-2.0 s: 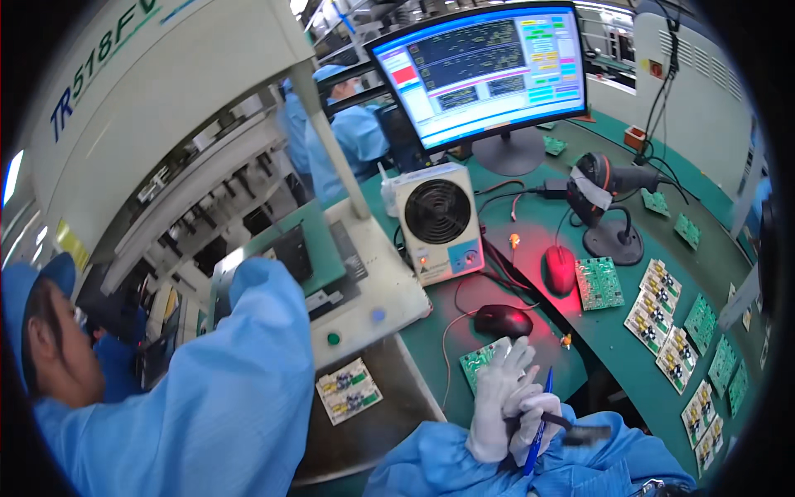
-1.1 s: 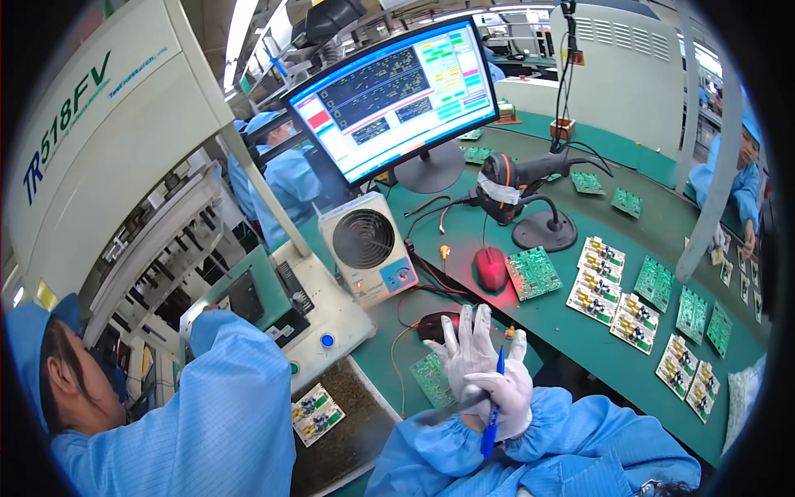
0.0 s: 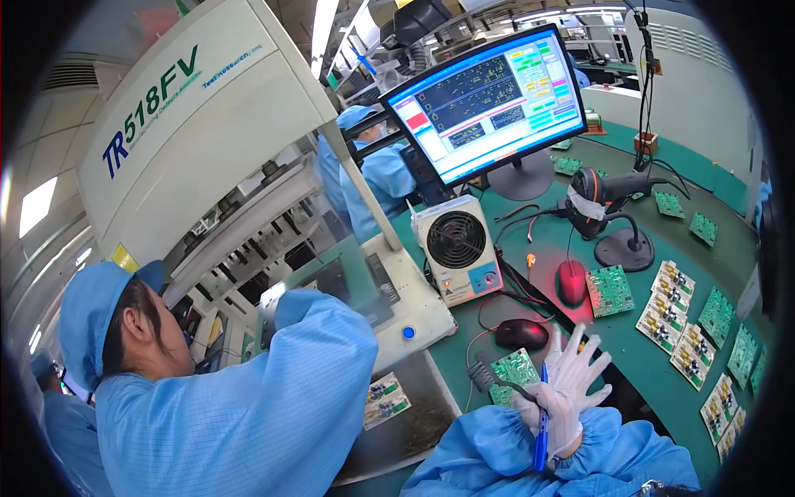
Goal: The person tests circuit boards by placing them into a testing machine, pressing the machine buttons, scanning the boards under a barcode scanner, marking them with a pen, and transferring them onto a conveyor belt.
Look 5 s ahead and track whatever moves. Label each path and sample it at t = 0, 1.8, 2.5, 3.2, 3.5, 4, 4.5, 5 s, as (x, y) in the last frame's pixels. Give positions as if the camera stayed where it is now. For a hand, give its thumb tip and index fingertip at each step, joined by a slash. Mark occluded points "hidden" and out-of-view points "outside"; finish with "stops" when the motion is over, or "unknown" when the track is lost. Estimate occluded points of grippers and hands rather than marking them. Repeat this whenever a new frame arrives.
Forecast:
black cleaning brush: (499, 383) hidden (618, 306) hidden hidden hidden hidden hidden
left hand: (596, 393)/(603, 348) (315, 338)/(311, 332) (284, 314)/(284, 310) (291, 304)/(290, 303) stops

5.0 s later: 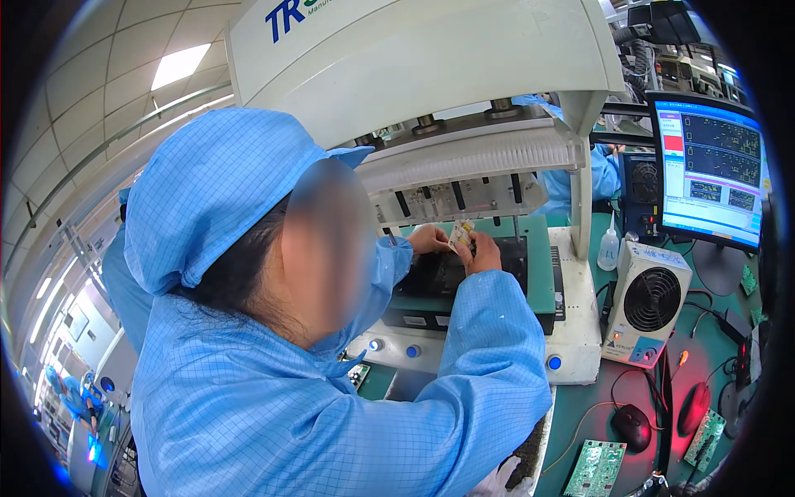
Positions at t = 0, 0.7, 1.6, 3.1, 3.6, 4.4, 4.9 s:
black cleaning brush: hidden hidden hidden (700, 458) (698, 458) (694, 464) (658, 489)
left hand: (453, 249)/(448, 249) (449, 248)/(441, 247) (460, 257)/(466, 245) (417, 283)/(427, 264) (417, 280)/(423, 265) (447, 289)/(456, 271) (526, 349)/(537, 330)

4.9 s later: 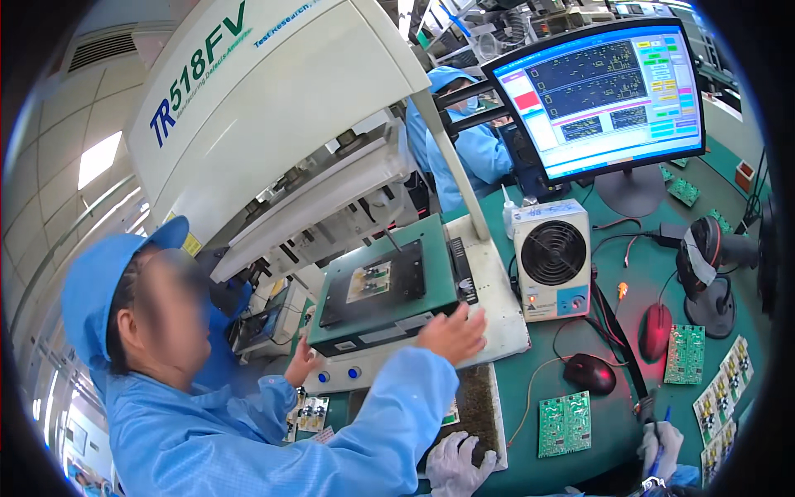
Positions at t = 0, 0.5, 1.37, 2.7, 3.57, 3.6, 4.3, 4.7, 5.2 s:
blue pen: (661, 445) (658, 452) (654, 455) (656, 451) (647, 453) (647, 454) (607, 414) stops
black cleaning brush: (651, 419) (669, 408) (645, 412) (662, 403) (647, 405) (645, 403) (571, 398) stops
left hand: (462, 337)/(466, 317) (487, 330)/(516, 332) (471, 348)/(509, 338) (486, 447)/(472, 435) (485, 445)/(470, 435) (484, 445)/(470, 435) (483, 447)/(468, 437) (488, 445)/(475, 436) (488, 447)/(475, 437)
right hand: (649, 432)/(645, 432) (645, 434)/(638, 442) (639, 436)/(630, 441) (639, 439)/(626, 434) (630, 437)/(617, 435) (630, 437)/(617, 435) (590, 413)/(591, 397) stops

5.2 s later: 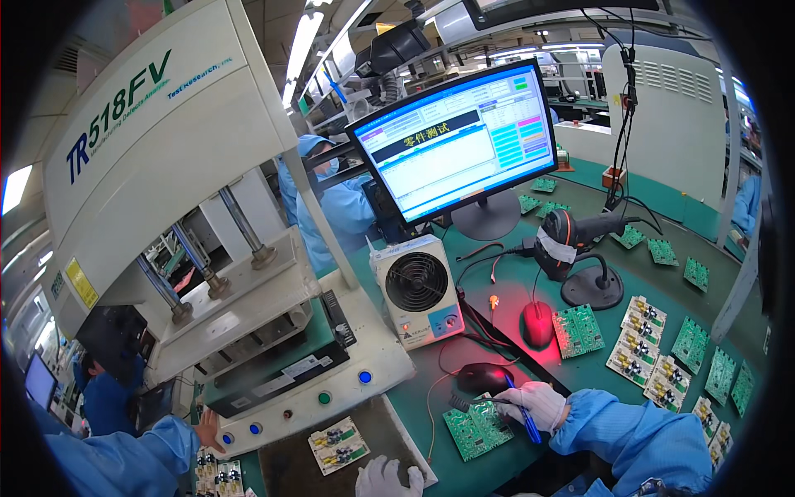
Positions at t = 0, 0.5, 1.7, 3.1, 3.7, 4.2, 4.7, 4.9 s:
blue pen: (523, 410) (524, 410) (538, 402) (542, 399) (392, 376) (298, 355) (305, 347) (306, 351)
black cleaning brush: (475, 401) (475, 401) (494, 385) (505, 383) (334, 357) (270, 341) stops
cream circuit board with yellow components: (253, 335) (253, 335) (253, 335) (417, 440) stops
right hand: (499, 412)/(496, 398) (501, 410)/(496, 397) (515, 396)/(511, 393) (522, 394)/(515, 385) (373, 367)/(356, 350) (293, 341)/(280, 333) stops

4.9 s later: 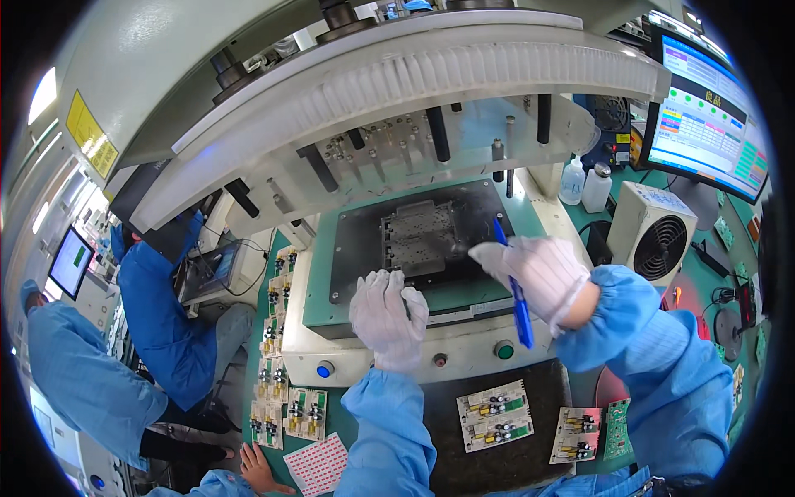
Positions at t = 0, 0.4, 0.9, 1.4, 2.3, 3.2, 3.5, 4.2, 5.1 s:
blue pen: (514, 286) (501, 274) (492, 287) (505, 266) (489, 255) (486, 260) (472, 261) (480, 258) (449, 262)
black cleaning brush: (461, 248) (444, 238) (427, 275) (441, 237) (435, 221) (444, 219) (433, 220) (440, 218) (405, 230)
left hand: (404, 287)/(395, 272) (401, 287)/(395, 275) (400, 290)/(397, 281) (405, 287)/(397, 281) (470, 456)/(504, 398) (400, 289)/(396, 285) stops
right hand: (504, 265)/(482, 249) (489, 269)/(466, 255) (470, 269)/(453, 255) (479, 249)/(464, 234) (483, 233)/(468, 218) (484, 243)/(476, 230) (480, 252)/(462, 228) (477, 241)/(459, 228) (449, 242)/(435, 229)

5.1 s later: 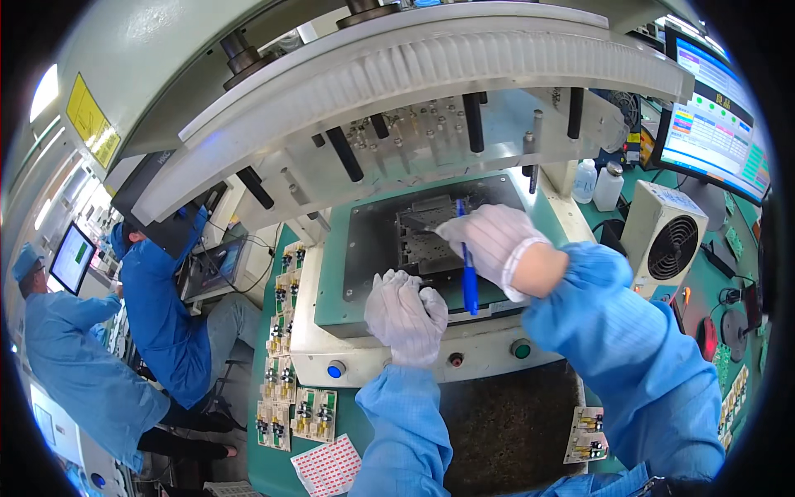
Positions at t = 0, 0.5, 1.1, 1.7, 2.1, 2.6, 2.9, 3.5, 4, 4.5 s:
blue pen: (467, 258) (482, 231) (474, 229) (467, 236) (469, 241) (460, 245) (454, 245) (458, 256) (463, 263) (500, 286)
black cleaning brush: (422, 225) (445, 191) (440, 189) (441, 198) (426, 205) (413, 215) (405, 215) (402, 226) (407, 229) (423, 240)
right hand: (467, 237)/(453, 225) (485, 231)/(465, 213) (474, 214)/(464, 201) (468, 215)/(452, 200) (464, 223)/(447, 212) (460, 227)/(448, 219) (451, 234)/(436, 231) (461, 245)/(444, 240) (457, 245)/(440, 239) (480, 268)/(466, 250)

